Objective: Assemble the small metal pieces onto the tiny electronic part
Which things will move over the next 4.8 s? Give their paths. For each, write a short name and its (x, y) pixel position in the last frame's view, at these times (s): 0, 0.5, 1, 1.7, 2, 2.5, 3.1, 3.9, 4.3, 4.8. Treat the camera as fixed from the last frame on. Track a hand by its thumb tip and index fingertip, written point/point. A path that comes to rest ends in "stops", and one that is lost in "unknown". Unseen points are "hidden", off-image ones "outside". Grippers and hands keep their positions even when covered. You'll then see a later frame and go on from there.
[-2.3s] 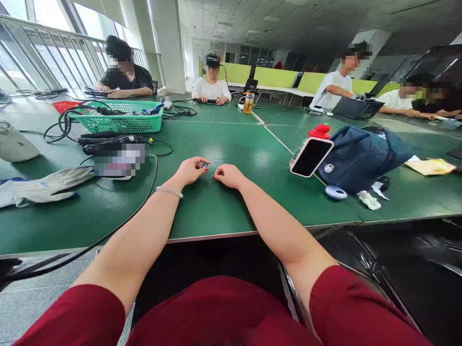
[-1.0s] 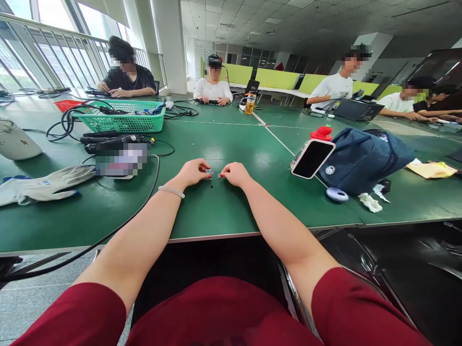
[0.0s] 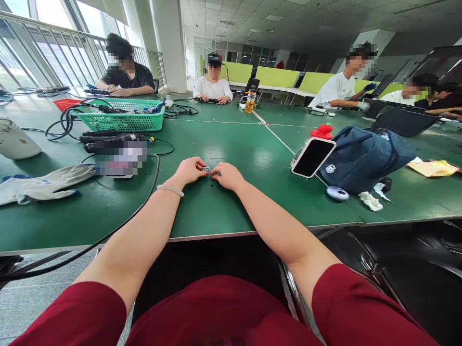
small metal piece: hidden hidden hidden hidden hidden hidden (215, 176) (211, 179) (215, 167) (212, 168)
right hand: (212, 177)/(210, 177) (212, 176)/(211, 179) (212, 170)/(210, 174) (211, 177)/(211, 179) (213, 169)/(214, 170) (213, 165)/(210, 165) (215, 175)/(217, 177) (212, 177)/(213, 179) (215, 164)/(215, 167) (213, 166)/(211, 169)

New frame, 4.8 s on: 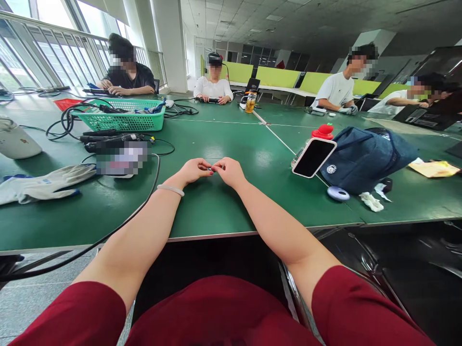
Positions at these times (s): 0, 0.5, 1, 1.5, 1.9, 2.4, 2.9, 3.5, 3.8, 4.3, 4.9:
left hand: (215, 176)/(210, 168) (214, 170)/(211, 166) (213, 169)/(213, 165) (178, 162)/(177, 157) (157, 165)/(158, 163) (162, 161)/(160, 162) (167, 159)/(166, 160) (218, 165)/(219, 162) (217, 160)/(221, 162) (207, 164)/(213, 163) (204, 167)/(210, 159)
right hand: (213, 166)/(212, 169) (211, 169)/(213, 170) (209, 171)/(211, 170) (208, 167)/(212, 171) (211, 167)/(214, 174) (211, 168)/(212, 175) (210, 172)/(209, 176) (209, 181)/(211, 177) (211, 180)/(210, 177) (217, 172)/(217, 169) (217, 170)/(214, 167)

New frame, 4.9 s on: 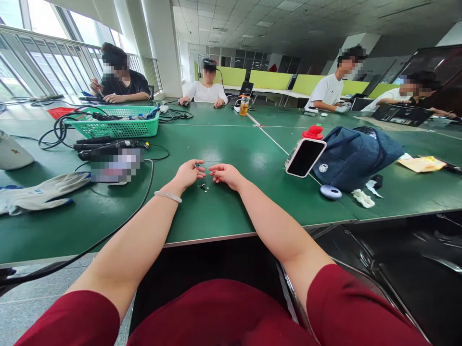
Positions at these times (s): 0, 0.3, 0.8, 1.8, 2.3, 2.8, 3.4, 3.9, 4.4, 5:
tiny electronic part: (196, 166) (194, 165) (199, 167) (207, 169) stops
left hand: (198, 171)/(204, 163) (195, 170)/(201, 163) (201, 170)/(205, 163) (210, 175)/(212, 165) stops
right hand: (212, 173)/(209, 170) (200, 185)/(200, 182) (208, 172)/(207, 174) (208, 169)/(211, 166) (210, 169)/(212, 165) (210, 170)/(210, 166) stops

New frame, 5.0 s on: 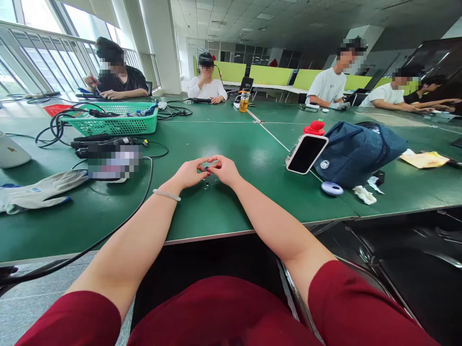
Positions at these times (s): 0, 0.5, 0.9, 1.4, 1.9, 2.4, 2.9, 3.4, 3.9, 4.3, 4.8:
tiny electronic part: (204, 165) (195, 164) (200, 168) (202, 170) (204, 172) (204, 174) (205, 172) (207, 172) (206, 172) stops
left hand: (208, 173)/(210, 159) (197, 169)/(202, 165) (199, 171)/(203, 166) (204, 176)/(206, 170) (204, 176)/(206, 170) (205, 177)/(206, 172) (208, 179)/(208, 174) (209, 179)/(209, 172) (208, 178)/(208, 172) (202, 176)/(203, 170) (206, 176)/(205, 169)
right hand: (209, 169)/(207, 163) (203, 178)/(205, 180) (205, 174)/(205, 176) (205, 171)/(205, 173) (212, 172)/(213, 175) (214, 179)/(216, 180) (208, 171)/(209, 174) (207, 168)/(211, 170) (206, 171)/(211, 172) (206, 185)/(206, 185) (210, 169)/(207, 170)

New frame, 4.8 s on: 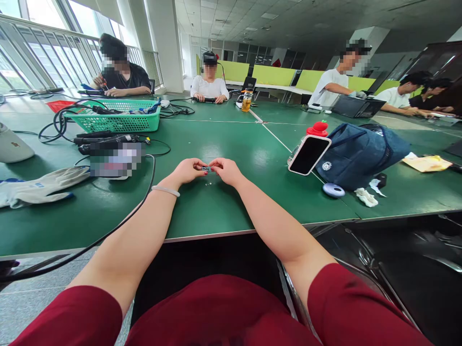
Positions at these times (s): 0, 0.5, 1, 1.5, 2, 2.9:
tiny electronic part: (205, 168) (207, 165) (205, 158) (204, 159) (204, 163) (206, 167)
small silver metal piece: (207, 184) (207, 184) (207, 184) (208, 184) (207, 181) (209, 167)
left hand: (207, 174)/(207, 168) (211, 172)/(208, 166) (207, 162)/(204, 158) (208, 163)/(205, 159) (209, 167)/(205, 162) (210, 174)/(207, 168)
right hand: (212, 167)/(208, 168) (210, 166)/(208, 166) (211, 164)/(207, 157) (210, 183)/(207, 184) (211, 182)/(210, 181) (211, 166)/(210, 169)

